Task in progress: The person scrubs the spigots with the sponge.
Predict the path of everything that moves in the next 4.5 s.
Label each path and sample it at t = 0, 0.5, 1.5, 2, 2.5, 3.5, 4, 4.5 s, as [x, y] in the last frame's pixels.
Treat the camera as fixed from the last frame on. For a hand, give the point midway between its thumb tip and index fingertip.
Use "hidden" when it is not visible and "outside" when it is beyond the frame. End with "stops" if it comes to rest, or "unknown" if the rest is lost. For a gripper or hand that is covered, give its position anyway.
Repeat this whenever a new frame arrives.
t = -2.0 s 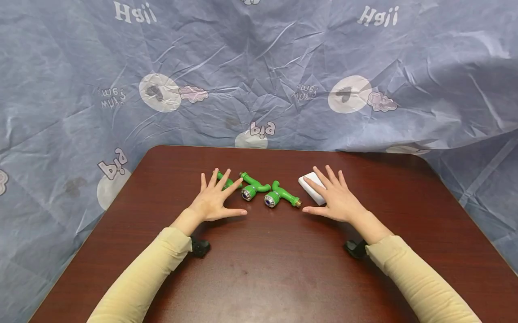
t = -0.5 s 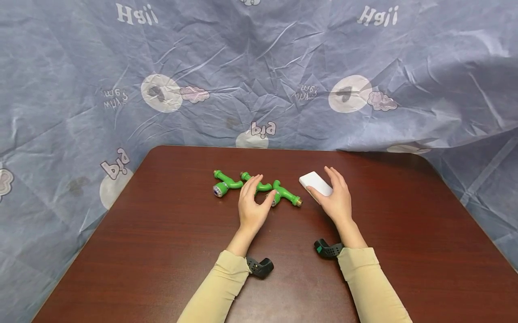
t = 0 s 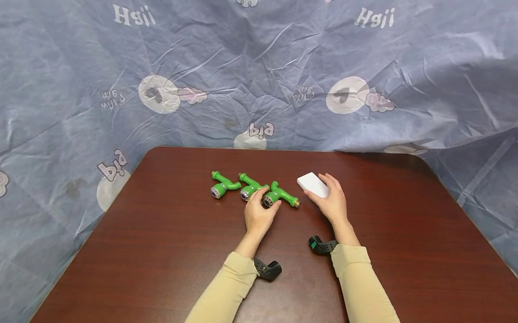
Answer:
white sponge: [313, 187] [314, 186] [284, 170] [294, 166] [282, 169] [306, 164] [300, 169] [296, 168]
green spigot: [279, 194] [278, 193] [269, 178] [276, 174] [267, 177] [277, 168] stops
left hand: [280, 194] [278, 197] [277, 176] [278, 176] [275, 174] stops
right hand: [319, 184] [324, 188] [294, 178] [303, 173] [295, 176] [316, 170] [310, 174] [306, 174]

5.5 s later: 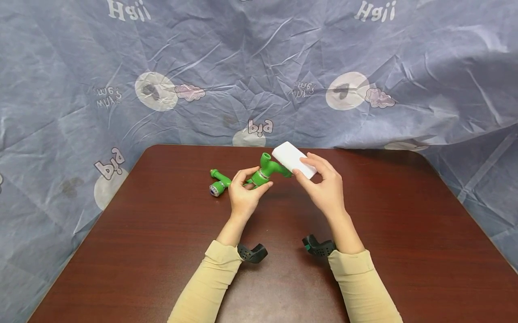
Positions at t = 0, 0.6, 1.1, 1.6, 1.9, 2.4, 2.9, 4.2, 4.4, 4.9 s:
white sponge: [294, 161] [306, 160] [301, 165] [295, 164] [293, 165] [293, 164] [294, 163] [289, 172] [294, 169] [292, 168]
green spigot: [268, 168] [266, 167] [268, 166] [273, 167] [275, 170] [277, 172] [281, 172] [266, 178] [279, 179] [279, 179]
right hand: [305, 166] [313, 164] [309, 168] [304, 167] [303, 168] [303, 168] [304, 167] [301, 179] [305, 175] [300, 176]

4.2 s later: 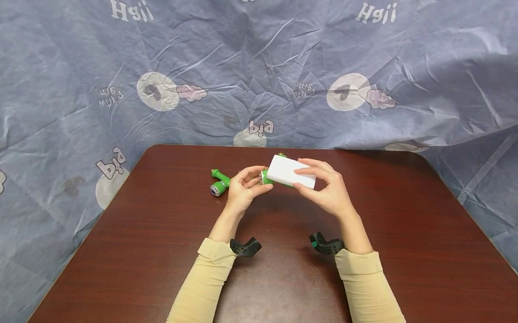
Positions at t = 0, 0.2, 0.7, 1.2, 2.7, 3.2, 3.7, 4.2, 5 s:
white sponge: [291, 172] [295, 169] [293, 168] [299, 168] [302, 163] [296, 167] [299, 163] [300, 164] [292, 171]
green spigot: [267, 178] [280, 179] [280, 179] [274, 172] [283, 183] [279, 184] [281, 187] [281, 188] [270, 184]
left hand: [273, 177] [275, 178] [275, 178] [270, 176] [283, 183] [282, 182] [286, 187] [287, 188] [277, 179]

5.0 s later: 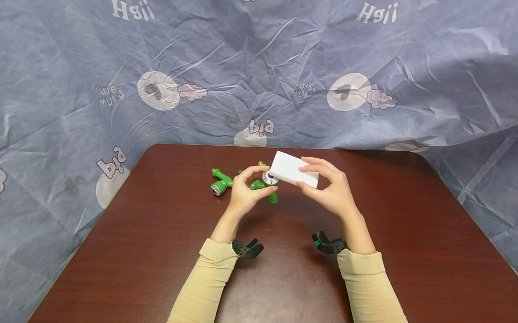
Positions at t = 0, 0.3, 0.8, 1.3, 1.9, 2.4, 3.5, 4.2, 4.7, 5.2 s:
green spigot: [271, 183] [270, 182] [267, 183] [264, 182] [263, 175] [262, 175] [269, 176] [270, 173] [269, 168] [268, 165]
left hand: [278, 178] [278, 178] [277, 177] [274, 174] [272, 170] [268, 174] [269, 171] [267, 169] [264, 167] [263, 166]

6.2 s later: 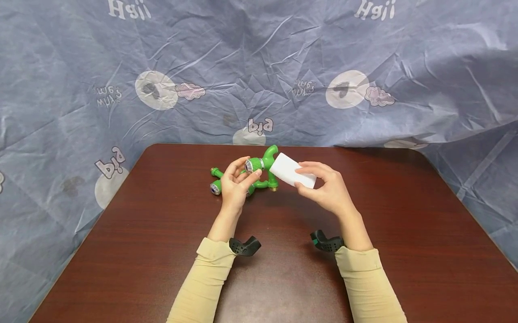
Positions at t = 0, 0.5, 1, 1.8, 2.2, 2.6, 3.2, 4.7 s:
white sponge: [292, 171] [296, 173] [296, 173] [290, 169] [287, 167] [293, 163] [308, 158] [314, 159]
green spigot: [266, 162] [264, 162] [263, 162] [262, 173] [266, 176] [268, 178] [279, 181] [285, 196]
left hand: [261, 165] [259, 164] [258, 164] [270, 172] [274, 175] [274, 174] [277, 183] [272, 184]
right hand: [303, 179] [307, 180] [306, 180] [302, 175] [297, 177] [304, 170] [318, 165] [324, 165]

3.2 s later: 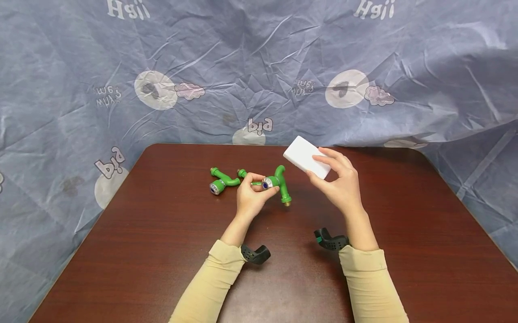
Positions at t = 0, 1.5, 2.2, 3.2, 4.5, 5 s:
white sponge: [307, 158] [313, 158] [312, 159] [303, 162] stops
green spigot: [278, 181] [284, 196] stops
green spigot: [252, 182] [252, 182] [252, 182] [263, 174] [276, 171] [276, 171]
left hand: [277, 183] [272, 184] [254, 185] [258, 176] [271, 174] [270, 175]
right hand: [317, 165] [323, 165] [322, 166] [313, 169] [306, 170] [307, 170]

